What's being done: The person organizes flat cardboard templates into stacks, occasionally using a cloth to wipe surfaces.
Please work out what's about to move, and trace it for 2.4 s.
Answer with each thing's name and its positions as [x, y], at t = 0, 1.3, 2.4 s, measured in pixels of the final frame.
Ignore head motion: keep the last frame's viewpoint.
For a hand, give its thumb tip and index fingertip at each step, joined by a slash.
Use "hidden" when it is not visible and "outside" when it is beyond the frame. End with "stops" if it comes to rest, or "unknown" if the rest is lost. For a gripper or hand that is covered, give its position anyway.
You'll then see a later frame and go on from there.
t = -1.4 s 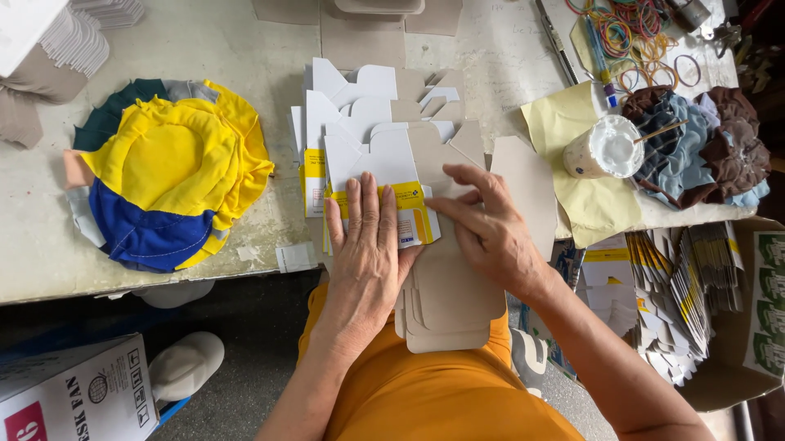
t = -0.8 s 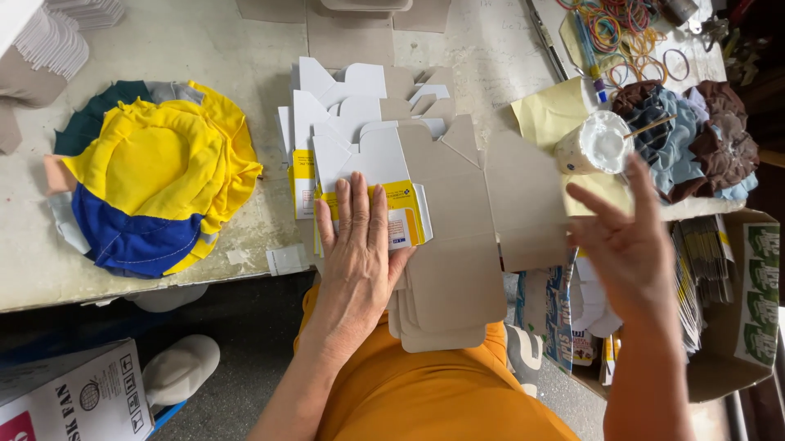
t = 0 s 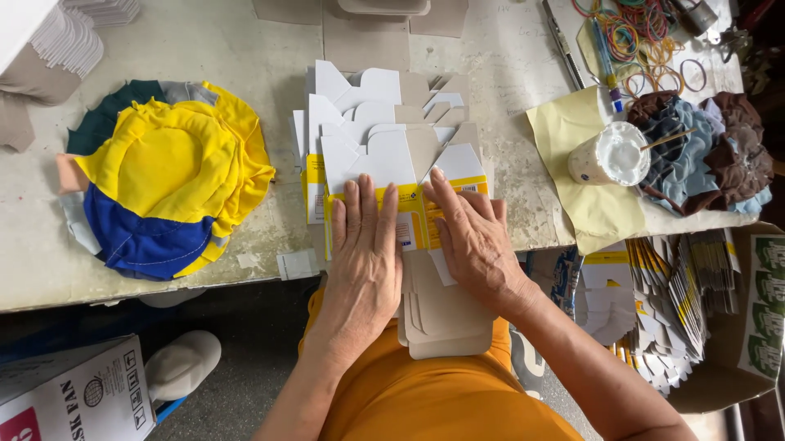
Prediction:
yellow and blue patchwork cloth: [167, 179] [167, 179] [370, 203]
cardboard box template with yellow band: [420, 227] [410, 236] [430, 254]
left hand: [394, 246]/[387, 187] [395, 256]/[416, 225] [398, 232]/[424, 187]

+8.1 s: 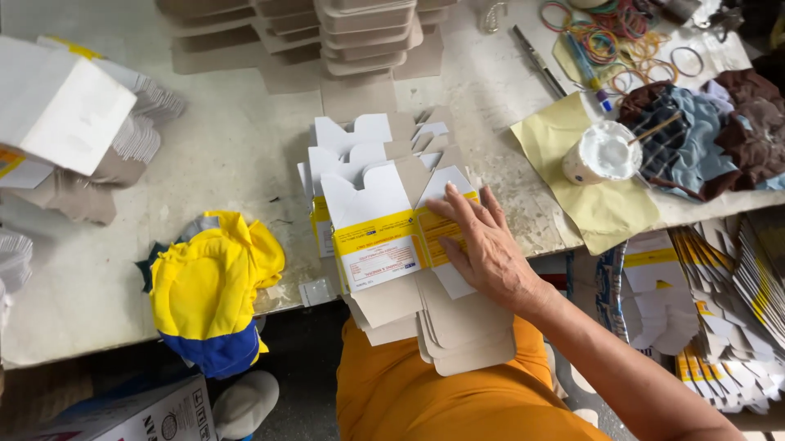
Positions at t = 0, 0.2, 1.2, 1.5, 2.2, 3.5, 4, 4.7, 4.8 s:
cardboard box template with yellow band: hidden hidden outside [325, 8] [434, 252] [445, 245] [443, 248] [451, 241] [449, 240]
right hand: [447, 239]/[449, 186] [447, 243]/[450, 189] outside [486, 74]/outside [421, 266]/[433, 194] [467, 245]/[436, 225] [469, 269]/[437, 237] [623, 178]/[590, 153] [536, 212]/[518, 185]

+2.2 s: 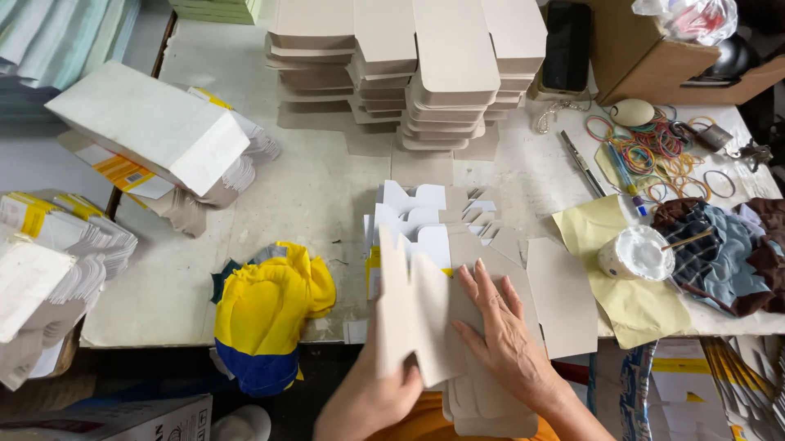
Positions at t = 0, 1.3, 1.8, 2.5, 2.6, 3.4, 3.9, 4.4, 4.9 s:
cardboard box template with yellow band: [472, 312] [482, 309] [479, 311] [487, 306] [485, 304] [480, 305] [480, 306] [477, 303] [452, 299]
left hand: [416, 368]/[417, 333] [466, 333]/[433, 282] [460, 333]/[432, 283] [461, 328]/[431, 277] [463, 326]/[431, 276] [465, 328]/[432, 278] [462, 330]/[429, 278] [448, 328]/[427, 286] [433, 326]/[418, 280]
right hand: [457, 323]/[479, 261] [501, 312]/[476, 289] [501, 335]/[475, 299] [653, 276]/[624, 249] [570, 293]/[556, 266] [498, 295]/[481, 284] [509, 337]/[486, 324] [588, 303]/[627, 231] [472, 303]/[472, 257]

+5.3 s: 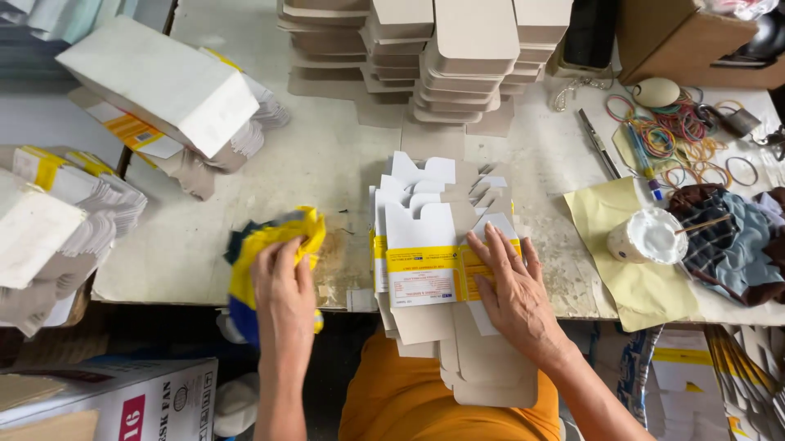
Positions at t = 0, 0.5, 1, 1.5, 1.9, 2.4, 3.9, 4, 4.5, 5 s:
yellow and blue patchwork cloth: [275, 269] [408, 299] [283, 269] stops
cardboard box template with yellow band: [455, 277] [469, 300] [461, 281] [461, 269] [459, 262] [428, 330] [428, 330] [428, 330] [428, 330] hidden
cardboard box template with yellow band: hidden hidden hidden hidden hidden [420, 2] [446, 262] [462, 264] [470, 272] [480, 268]
left hand: [313, 264]/[305, 238] [458, 322]/[464, 289] [420, 307]/[409, 245] [454, 304]/[430, 250] [450, 300]/[456, 252] [448, 297]/[467, 270] [400, 303]/[393, 263] [409, 287]/[401, 247] [407, 281]/[397, 246] [453, 291]/[438, 243]
right hand: [480, 278]/[482, 229] [489, 274]/[502, 224] [487, 279]/[495, 228] [486, 276]/[495, 227] [486, 273]/[484, 229] [469, 122]/[493, 17] [465, 288]/[482, 235] [467, 291]/[484, 242] [475, 289]/[543, 225] [491, 285]/[527, 232]

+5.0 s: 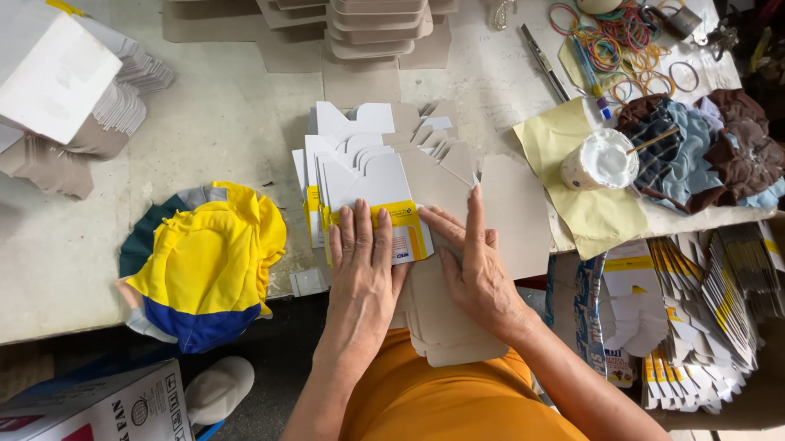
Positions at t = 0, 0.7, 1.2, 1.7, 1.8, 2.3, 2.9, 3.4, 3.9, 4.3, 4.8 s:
cardboard box template with yellow band: [432, 239] [446, 251] [443, 239] [423, 240] [423, 243] [423, 246] [426, 248] [431, 252] [441, 249] [433, 246] [417, 244]
left hand: [407, 261]/[383, 211] [402, 283]/[392, 235] [412, 288]/[399, 237] [413, 285]/[397, 233] [415, 285]/[397, 232] [418, 286]/[398, 233] [420, 289]/[398, 235] [415, 287]/[397, 234] [413, 282]/[400, 244] [410, 275]/[397, 240] [394, 276]/[396, 247]
right hand: [447, 248]/[479, 188] [641, 178]/[612, 160] [510, 245]/[503, 213] [452, 246]/[434, 235] [453, 249]/[433, 235] [459, 268]/[432, 250] [464, 284]/[435, 271] [477, 274]/[452, 247] [553, 250]/[590, 195] [481, 252]/[546, 159] [441, 252]/[444, 203]

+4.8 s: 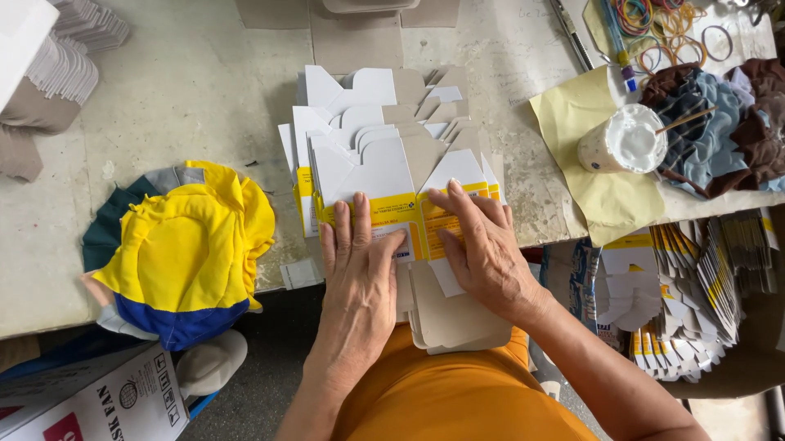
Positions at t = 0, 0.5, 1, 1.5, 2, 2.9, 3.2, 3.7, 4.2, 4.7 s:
yellow and blue patchwork cloth: [180, 252] [180, 252] [180, 252] [192, 261] [333, 183] [209, 113] stops
cardboard box template with yellow band: hidden hidden hidden hidden hidden outside outside outside [399, 241] [407, 232]
left hand: [391, 261]/[394, 229] [383, 267]/[425, 229] [392, 262]/[433, 229] [412, 266]/[408, 215] [403, 264]/[426, 239] [387, 261]/[423, 228] [387, 256]/[423, 226] [383, 262]/[421, 230] [385, 292]/[386, 287] [336, 288]/[329, 245]
right hand: [444, 235]/[454, 184] [450, 233]/[451, 182] [446, 187]/[498, 98] [214, 321]/[69, 313] [348, 178]/[290, 98] outside outside outside [443, 262]/[433, 181] [422, 250]/[461, 177]

